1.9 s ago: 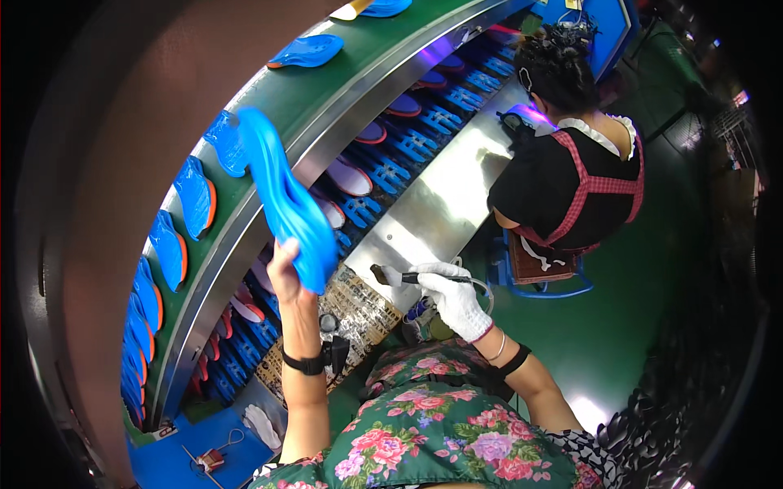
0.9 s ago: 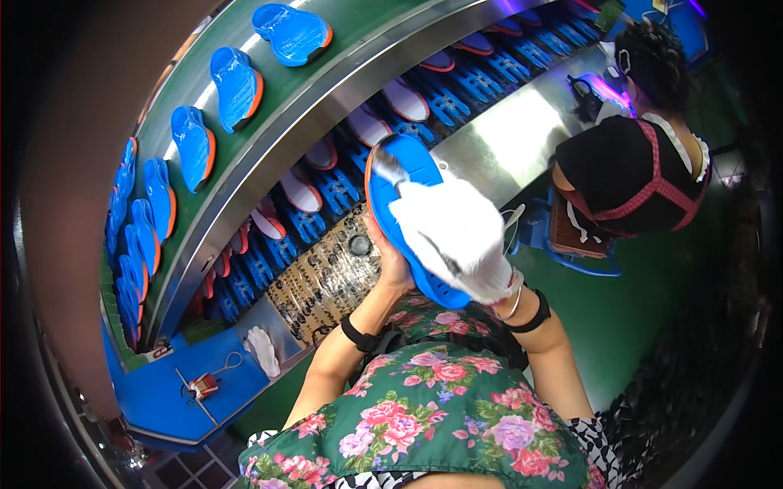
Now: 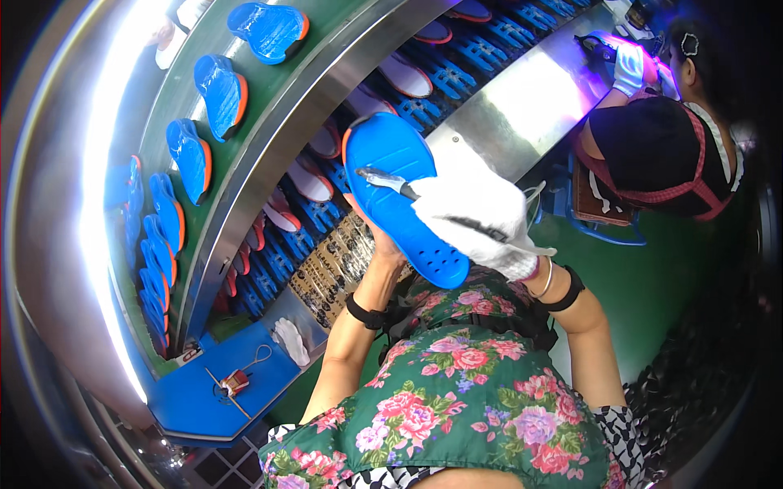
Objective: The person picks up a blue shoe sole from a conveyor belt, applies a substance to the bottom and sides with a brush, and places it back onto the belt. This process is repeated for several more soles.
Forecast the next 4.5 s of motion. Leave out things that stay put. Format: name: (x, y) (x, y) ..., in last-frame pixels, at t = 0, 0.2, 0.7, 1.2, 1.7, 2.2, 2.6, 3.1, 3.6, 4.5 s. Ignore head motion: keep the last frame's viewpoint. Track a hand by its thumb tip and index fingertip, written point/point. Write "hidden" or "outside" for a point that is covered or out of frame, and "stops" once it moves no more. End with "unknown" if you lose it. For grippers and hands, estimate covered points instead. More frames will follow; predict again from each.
blue shoe sole with orange rim: (401, 199) (394, 194) (383, 182) (364, 173) (388, 158) (431, 160) (374, 55) (399, 123) (439, 174) (412, 145)
glue brush with black handle and feed tube: (416, 194) (407, 230) (426, 221) (435, 241) (440, 253) (436, 261) (492, 169) (464, 142) (457, 129) (438, 186)
left hand: (341, 202)/(407, 168) (334, 204)/(410, 169) (322, 196)/(409, 163) (304, 192)/(400, 159) (311, 154)/(406, 128) (361, 115)/(455, 134) (338, 30)/(387, 12) (326, 138)/(407, 98) (387, 194)/(449, 173) (386, 163)/(445, 131)
right hand: (430, 221)/(421, 208) (429, 245)/(414, 234) (440, 244)/(433, 236) (452, 251)/(450, 245) (449, 272)/(442, 267) (450, 280)/(439, 272) (513, 177)/(503, 158) (496, 145)/(488, 124) (476, 167)/(471, 143) (448, 213)/(443, 193)

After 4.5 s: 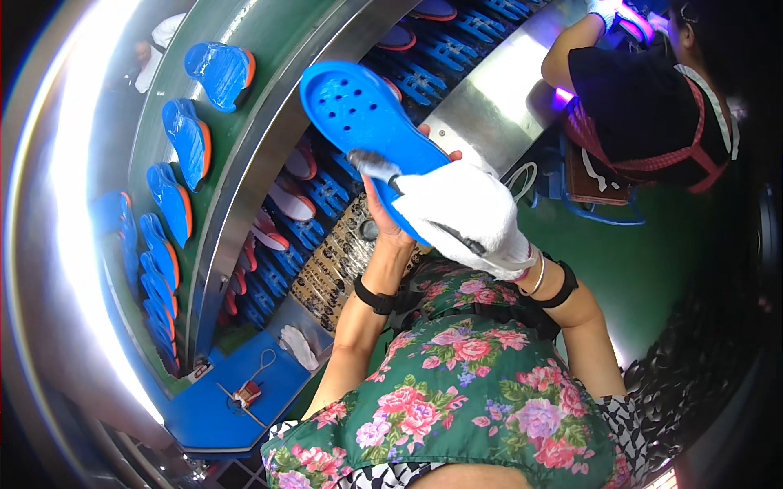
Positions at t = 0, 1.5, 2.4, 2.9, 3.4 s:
blue shoe sole with orange rim: (382, 149) (396, 128) (412, 122) (356, 138) (255, 35)
glue brush with black handle and feed tube: (406, 188) (428, 226) (445, 203) (490, 158) (462, 186)
left hand: (357, 171)/(414, 130) (341, 137)/(430, 123) (360, 130)/(437, 123) (294, 186)/(390, 122) (254, 63)/(279, 27)
right hand: (420, 213)/(411, 195) (442, 247)/(430, 241) (461, 216)/(457, 205) (506, 175)/(502, 166) (477, 195)/(472, 188)

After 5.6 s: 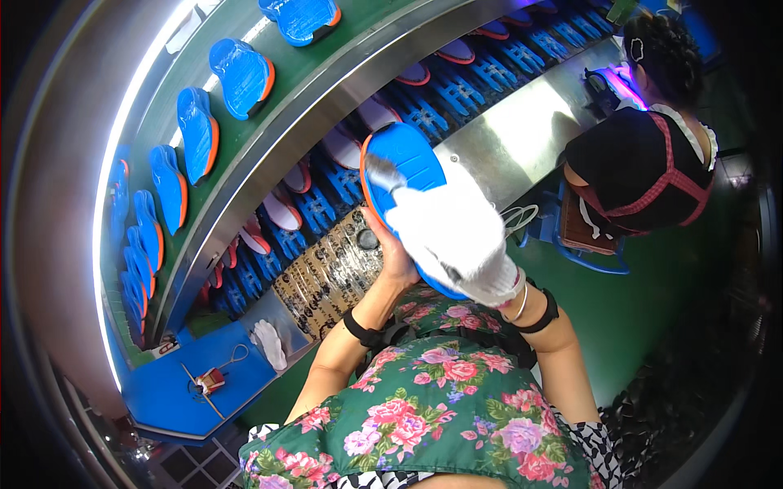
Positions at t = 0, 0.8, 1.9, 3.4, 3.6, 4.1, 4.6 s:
blue shoe sole with orange rim: (410, 205) (389, 200) (358, 171) (432, 168) (439, 174) (446, 187) (437, 183)
glue brush with black handle and feed tube: (414, 202) (401, 232) (424, 228) (425, 265) (429, 251) (482, 185) (480, 198)
left hand: (354, 215)/(407, 184) (335, 203)/(398, 183) (302, 180)/(388, 165) (372, 116)/(449, 146) (396, 121)/(450, 148) (429, 164)/(458, 165) (380, 182)/(450, 182)
right hand: (426, 233)/(411, 206) (425, 245)/(418, 233) (436, 252)/(433, 240) (438, 286)/(424, 275) (436, 278)/(428, 268) (491, 198)/(488, 183) (487, 211)/(487, 199)

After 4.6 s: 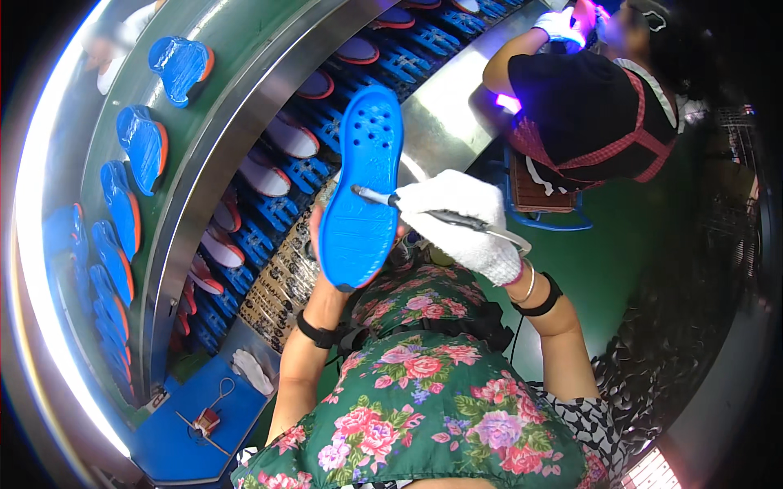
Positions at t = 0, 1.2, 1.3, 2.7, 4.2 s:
blue shoe sole with orange rim: (363, 189) (353, 182) (351, 183) (318, 146) (362, 147)
glue brush with black handle and feed tube: (404, 203) (360, 204) (367, 194) (372, 231) (395, 219)
left hand: (307, 202)/(376, 186) (338, 207)/(390, 177) (335, 204)/(388, 175) (279, 173)/(362, 132) (322, 151)/(391, 150)
right hand: (414, 214)/(410, 203) (387, 227)/(379, 208) (389, 220)/(382, 204) (387, 258)/(375, 247) (406, 235)/(401, 221)

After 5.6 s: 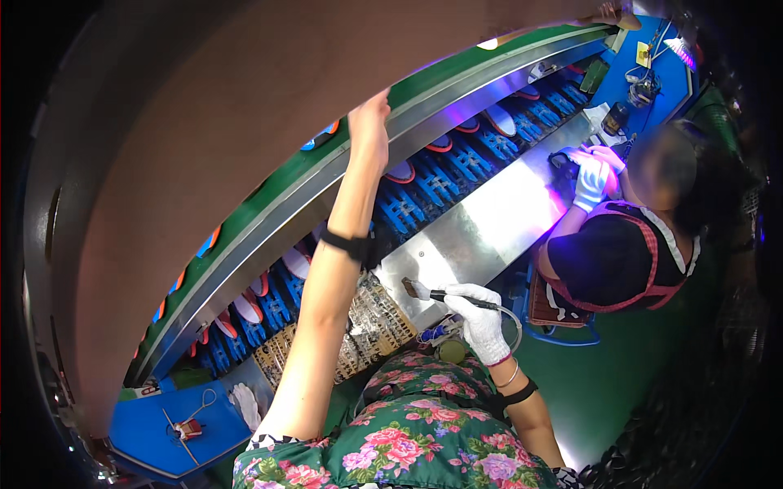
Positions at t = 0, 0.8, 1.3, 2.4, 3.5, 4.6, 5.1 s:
blue shoe sole with orange rim: hidden (379, 201) (398, 303) (383, 291) (360, 267) (393, 276) (402, 282)
glue brush with black handle and feed tube: (442, 296) (444, 298) (418, 298) (401, 280) (399, 321) (400, 361) (441, 293)
left hand: (385, 85)/(363, 80) (374, 252)/(353, 206) (352, 303)/(398, 286) (335, 279)/(375, 257) (311, 274)/(386, 256) (339, 242)/(416, 258) (379, 252)/(421, 263)
right hand: (449, 302)/(449, 294) (453, 302)/(451, 292) (431, 308)/(430, 298) (415, 307)/(405, 294) (409, 338)/(406, 332) (411, 373)/(404, 366) (447, 305)/(445, 294)

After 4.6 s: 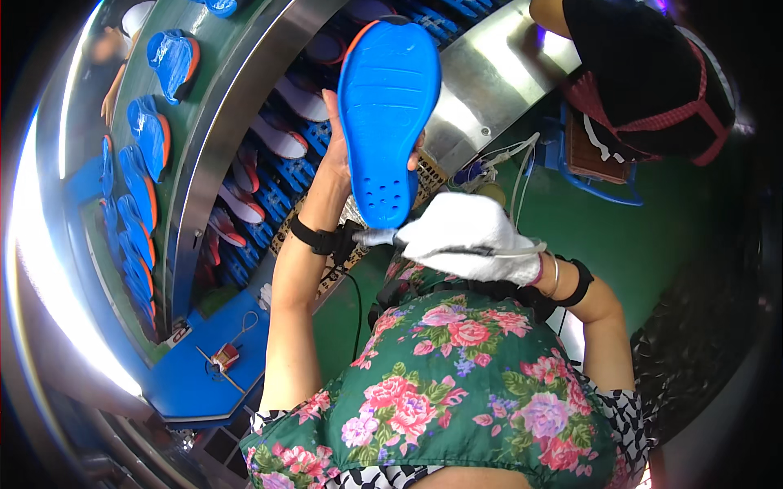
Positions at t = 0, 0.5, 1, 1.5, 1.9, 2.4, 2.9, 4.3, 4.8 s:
blue shoe sole with orange rim: (385, 122) (403, 130) (421, 135) (427, 121) (421, 124) (405, 93) (384, 69) (440, 70) (454, 67)
glue brush with black handle and feed tube: (407, 240) (454, 136) (457, 155) (449, 71) (431, 109) (445, 93) (450, 121) (449, 167) (439, 198)
left hand: (303, 96)/(414, 94) (366, 98)/(426, 102) (354, 133)/(410, 116) (366, 143)/(448, 117) (395, 144)/(437, 126) (379, 109)/(436, 88) (350, 90)/(429, 54) (371, 76)/(458, 79) (384, 67)/(466, 83)
right hand: (426, 254)/(414, 246) (465, 153)/(460, 136) (465, 167)/(460, 151) (470, 120)/(464, 94) (462, 153)/(445, 117) (464, 133)/(456, 113) (465, 155)/(460, 138) (465, 201)/(451, 186) (453, 226)/(438, 216)

